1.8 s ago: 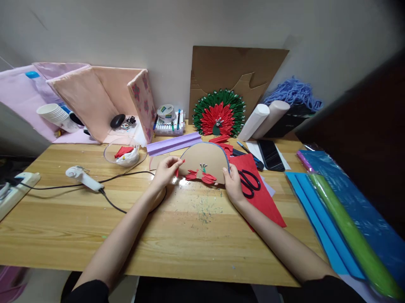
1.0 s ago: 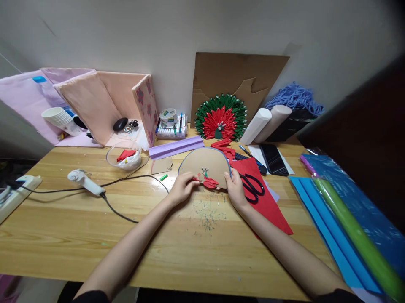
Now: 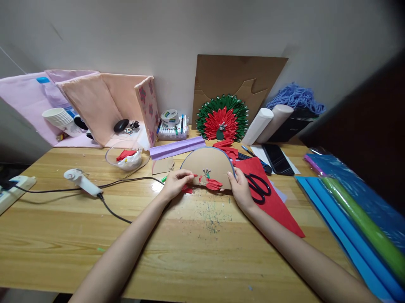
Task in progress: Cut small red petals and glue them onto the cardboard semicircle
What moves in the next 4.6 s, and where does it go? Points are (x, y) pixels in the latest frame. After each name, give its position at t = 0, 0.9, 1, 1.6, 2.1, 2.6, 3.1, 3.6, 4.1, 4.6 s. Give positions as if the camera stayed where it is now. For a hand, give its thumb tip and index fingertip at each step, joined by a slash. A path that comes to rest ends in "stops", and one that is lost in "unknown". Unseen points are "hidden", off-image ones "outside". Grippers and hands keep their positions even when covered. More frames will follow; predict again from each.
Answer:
cardboard semicircle with blue edge: (207, 168) (209, 163) (210, 163) (207, 165) (212, 162) (214, 163) (212, 164) stops
small red paper petals: (211, 184) (200, 172) (204, 177) (195, 172) (183, 164) stops
small green peacock body cutout: (205, 178) (205, 178) (205, 178) (203, 170) (184, 160) hidden hidden hidden hidden hidden
left hand: (192, 174)/(193, 176) (209, 178)/(207, 173) (210, 179)/(205, 172) (198, 172)/(197, 177) (178, 163)/(181, 160) (206, 170)/(205, 170) (197, 168)/(197, 170) (205, 167)/(206, 169) (199, 166)/(202, 166) (204, 167)/(206, 169)
right hand: (228, 172)/(227, 169) (222, 178)/(225, 176) (222, 178)/(225, 177) (220, 178)/(223, 177) (225, 176)/(229, 175) (223, 180)/(229, 180) (222, 181)/(229, 182) (223, 180)/(228, 180) stops

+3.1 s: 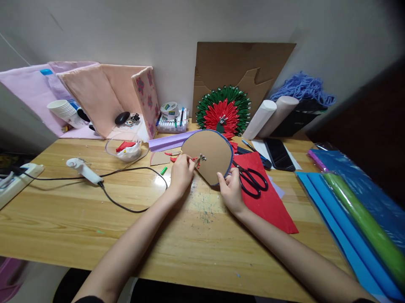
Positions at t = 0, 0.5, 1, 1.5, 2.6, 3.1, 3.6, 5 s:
cardboard semicircle with blue edge: (208, 156) (207, 158) (208, 156) (206, 157) (210, 155) (226, 144) (246, 144) (243, 158)
small red paper petals: (174, 157) (174, 157) (174, 157) (174, 157) (174, 157) (174, 157) (183, 172) (185, 168)
small green peacock body cutout: hidden hidden hidden hidden hidden (181, 148) (190, 156) (198, 163)
left hand: (194, 161)/(194, 162) (202, 160)/(203, 161) (196, 158)/(199, 159) (201, 159)/(203, 162) (192, 158)/(194, 160) (181, 154)/(183, 147) (183, 185)/(183, 161) (183, 175)/(185, 155)
right hand: (218, 174)/(224, 175) (218, 172)/(224, 173) (219, 171)/(225, 172) (218, 171)/(225, 172) (223, 169)/(230, 169) (235, 164)/(241, 162) (258, 160)/(262, 155) (199, 161)/(201, 164)

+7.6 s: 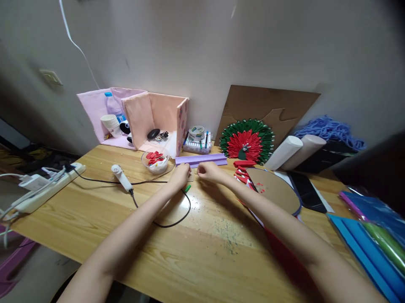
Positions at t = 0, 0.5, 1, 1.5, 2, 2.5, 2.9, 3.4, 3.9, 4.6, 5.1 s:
cardboard semicircle with blue edge: (273, 190) (273, 190) (277, 189) (297, 180) (241, 165) (223, 168) (220, 168) (216, 174) (221, 194) (222, 198) (229, 189)
left hand: (188, 170)/(189, 172) (158, 155)/(163, 152) (246, 192)/(254, 186) (283, 209)/(273, 177) (213, 170)/(213, 166) (213, 184)/(216, 188) (209, 182)/(210, 187) (207, 182)/(205, 189) (215, 203)/(217, 206) (206, 216)/(203, 190) (206, 200)/(200, 174)
right hand: (200, 173)/(197, 174) (168, 151)/(165, 154) (287, 185)/(291, 183) (308, 174)/(302, 179) (253, 177)/(250, 168) (239, 181)/(236, 171) (236, 182)/(231, 179) (250, 202)/(249, 205) (268, 209)/(263, 211) (243, 218)/(240, 199) (247, 206)/(253, 191)

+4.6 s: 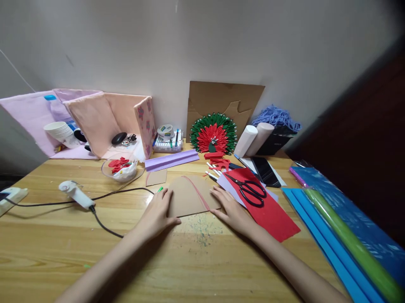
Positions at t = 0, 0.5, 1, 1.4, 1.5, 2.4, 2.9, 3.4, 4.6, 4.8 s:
cardboard semicircle with blue edge: (190, 196) (195, 186) (194, 189) (193, 197) (198, 204) (196, 190) (198, 187) (185, 190) (205, 191) (205, 190)
left hand: (178, 217)/(174, 191) (176, 201)/(169, 176) (180, 199)/(181, 194) (177, 199)/(182, 192) (179, 204)/(187, 197) (174, 194)/(178, 191) (173, 192)/(174, 183) (178, 196)/(181, 189) (194, 209)/(194, 202) (192, 207)/(193, 201)
right hand: (213, 211)/(210, 192) (215, 198)/(220, 182) (223, 190)/(225, 186) (240, 188)/(239, 183) (233, 194)/(231, 185) (229, 194)/(232, 198) (226, 203)/(227, 203) (209, 216)/(213, 199) (205, 210)/(205, 211) (209, 205)/(207, 208)

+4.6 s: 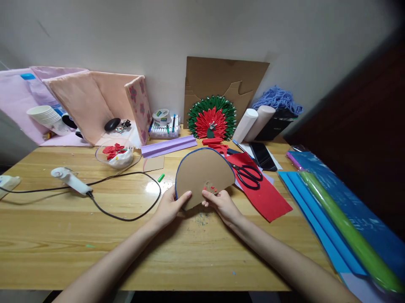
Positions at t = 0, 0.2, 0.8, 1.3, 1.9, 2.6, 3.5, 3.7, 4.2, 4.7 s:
cardboard semicircle with blue edge: (202, 176) (202, 175) (194, 173) (185, 169) stops
black scissors: (246, 174) (246, 174) (246, 174) (245, 169) (259, 160) (168, 161) (245, 164) (260, 166) stops
red paper offcuts: (219, 148) (219, 148) (219, 148) (219, 148) (218, 143) (112, 148) (116, 145) stops
folded red paper strip: (212, 141) (212, 141) (212, 141) (212, 141) (212, 141) (212, 141) (213, 135) (222, 147) (227, 170) (222, 171)
small green marker cap: (161, 178) (161, 178) (161, 178) (151, 169) (144, 157) stops
left hand: (191, 192)/(192, 186) (190, 190)/(191, 185) (185, 184)/(184, 178) (182, 164)/(179, 153) (211, 135)/(212, 138) (96, 141)/(100, 143) (209, 136)/(210, 136) (219, 146)/(218, 148) (217, 162)/(214, 167) (224, 166)/(221, 164)
right hand: (202, 192)/(202, 194) (206, 188)/(204, 191) (213, 180)/(210, 184) (244, 175)/(244, 169) (248, 166)/(248, 164) (177, 165)/(177, 164) (242, 167)/(241, 164) (238, 161)/(235, 159) (227, 170)/(226, 164) (229, 170)/(229, 164)

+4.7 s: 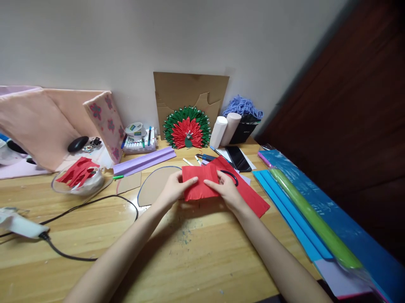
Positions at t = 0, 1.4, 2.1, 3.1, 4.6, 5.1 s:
left hand: (199, 179)/(197, 176) (193, 176)/(193, 174) (191, 175)/(190, 173) (188, 182)/(183, 174) (200, 183)/(197, 194) (196, 180)/(193, 181)
right hand: (205, 181)/(206, 174) (204, 180)/(214, 167) (210, 175)/(211, 172) (213, 177)/(215, 175) (203, 182)/(202, 179) (203, 183)/(203, 181)

